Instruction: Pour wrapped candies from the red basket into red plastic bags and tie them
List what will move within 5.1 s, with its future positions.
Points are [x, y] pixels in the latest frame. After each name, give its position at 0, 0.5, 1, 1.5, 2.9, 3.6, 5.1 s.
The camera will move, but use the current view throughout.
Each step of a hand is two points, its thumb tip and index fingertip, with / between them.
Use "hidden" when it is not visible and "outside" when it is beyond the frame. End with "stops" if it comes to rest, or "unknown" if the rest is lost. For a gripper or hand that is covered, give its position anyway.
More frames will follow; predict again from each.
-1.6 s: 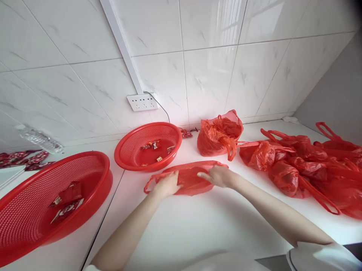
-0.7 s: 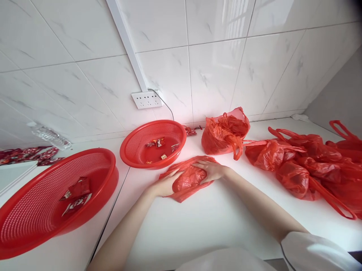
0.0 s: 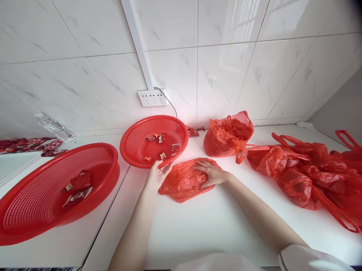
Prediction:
small red plastic basket: [154, 142] [169, 137] [173, 136] [179, 135] [166, 134] [153, 128] [168, 134]
dark red and white candy packet: hidden [174, 156] [174, 156] [174, 156] [191, 173] [183, 174] [198, 166]
small red wrapped candy: hidden hidden hidden hidden [164, 155] [164, 155] [171, 162]
left hand: [164, 160]/[167, 161] [174, 171]/[175, 167] [173, 172]/[175, 167] [173, 173]/[175, 170] [166, 169]/[168, 165] [163, 168]/[162, 160] [167, 170]/[170, 164]
right hand: [202, 189]/[193, 167] [196, 160]/[193, 158] [177, 173]/[180, 161] [179, 175]/[183, 157] [194, 169]/[193, 169] [188, 184]/[184, 176] [171, 172]/[169, 162]

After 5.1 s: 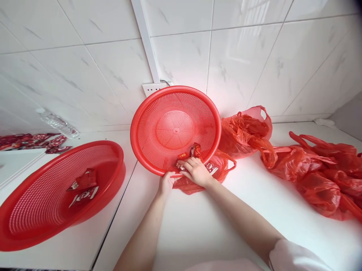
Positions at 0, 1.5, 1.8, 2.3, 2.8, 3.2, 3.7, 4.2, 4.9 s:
small red plastic basket: [176, 131] [166, 128] [160, 129] [181, 128] [165, 129] [168, 129] [180, 128] [172, 128] [175, 127]
small red wrapped candy: [181, 163] [183, 180] [183, 180] [183, 180] [183, 180] [183, 180] hidden hidden hidden
red snack packet: [196, 151] [196, 151] [196, 151] [196, 151] [196, 151] [196, 151] [194, 163] [208, 146] [213, 153]
left hand: [176, 171]/[178, 164] [173, 171]/[174, 165] [169, 169]/[170, 164] [181, 174]/[182, 167] [172, 170]/[174, 164] [175, 171]/[176, 166] [179, 174]/[179, 166] stops
right hand: [180, 173]/[178, 162] [183, 170]/[179, 164] [199, 151]/[196, 150] [188, 162]/[187, 155] [191, 161]/[186, 159] [197, 158]/[194, 153] [193, 165]/[187, 161] [214, 136]/[211, 142] [217, 135]/[213, 149]

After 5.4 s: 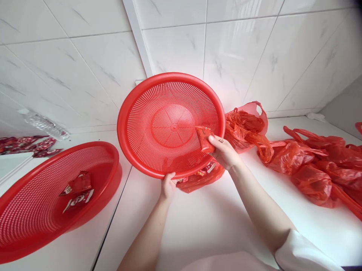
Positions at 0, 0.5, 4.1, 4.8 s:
small red plastic basket: [172, 126] [158, 123] [158, 139] [158, 139]
red snack packet: [205, 139] [204, 149] hidden hidden
left hand: [175, 171]/[176, 167] [167, 170]/[166, 164] [162, 169]/[156, 161] [164, 183]/[161, 186]
right hand: [210, 137]/[204, 138] [204, 158]/[201, 153] [178, 189]/[171, 182] [220, 173]/[220, 163]

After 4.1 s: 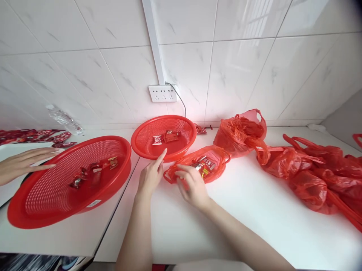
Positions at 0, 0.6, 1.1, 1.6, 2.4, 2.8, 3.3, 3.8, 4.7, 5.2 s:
red plastic bag: [203, 166] [199, 168] [209, 166] hidden [239, 172] [225, 167] [222, 162] [217, 154] [208, 172] [283, 154]
left hand: [165, 163]/[161, 156] [166, 178]/[163, 181] [163, 166]/[162, 168] unknown
right hand: [179, 181]/[174, 175] [219, 172]/[220, 163] [234, 161]/[240, 145] [228, 147]/[215, 129] [220, 167]/[218, 167] [209, 138]/[198, 133] [216, 137]/[211, 130] [262, 118]/[245, 126] [199, 174]/[200, 153] [293, 153]/[284, 142]

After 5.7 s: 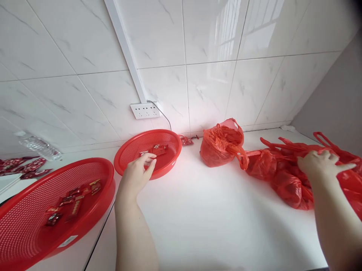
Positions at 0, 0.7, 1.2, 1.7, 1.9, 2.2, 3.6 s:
red plastic bag: [280, 160] [317, 157] stops
red plastic bag: hidden [222, 136] [227, 118] [201, 161] [172, 152] [174, 152] [186, 155]
left hand: [156, 160]/[157, 159] [164, 162]/[166, 161] [170, 162]/[172, 161] [194, 163]/[187, 146] [168, 148]/[167, 145] [169, 149]/[166, 141] [172, 159]/[173, 174]

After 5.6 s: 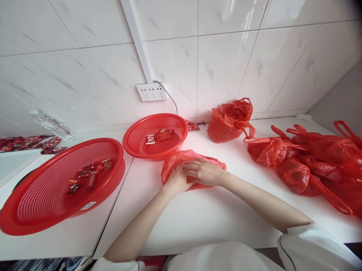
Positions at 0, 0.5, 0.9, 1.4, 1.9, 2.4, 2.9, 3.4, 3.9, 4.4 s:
small red plastic basket: [156, 136] [156, 136] [156, 136] [156, 136] [157, 135] [167, 130] [170, 130] [163, 131] stops
red plastic bag: [189, 166] [189, 174] [185, 177] [185, 173] stops
red, yellow and white snack packet: hidden hidden hidden hidden hidden [179, 147] [179, 148] [186, 144] [194, 148] [198, 146]
left hand: [195, 180]/[192, 167] [183, 176]/[186, 164] [184, 180]/[179, 160] [153, 155]/[167, 160] [157, 162]/[160, 157] [165, 165]/[170, 160] [167, 166]/[172, 161] [164, 164]/[169, 158] stops

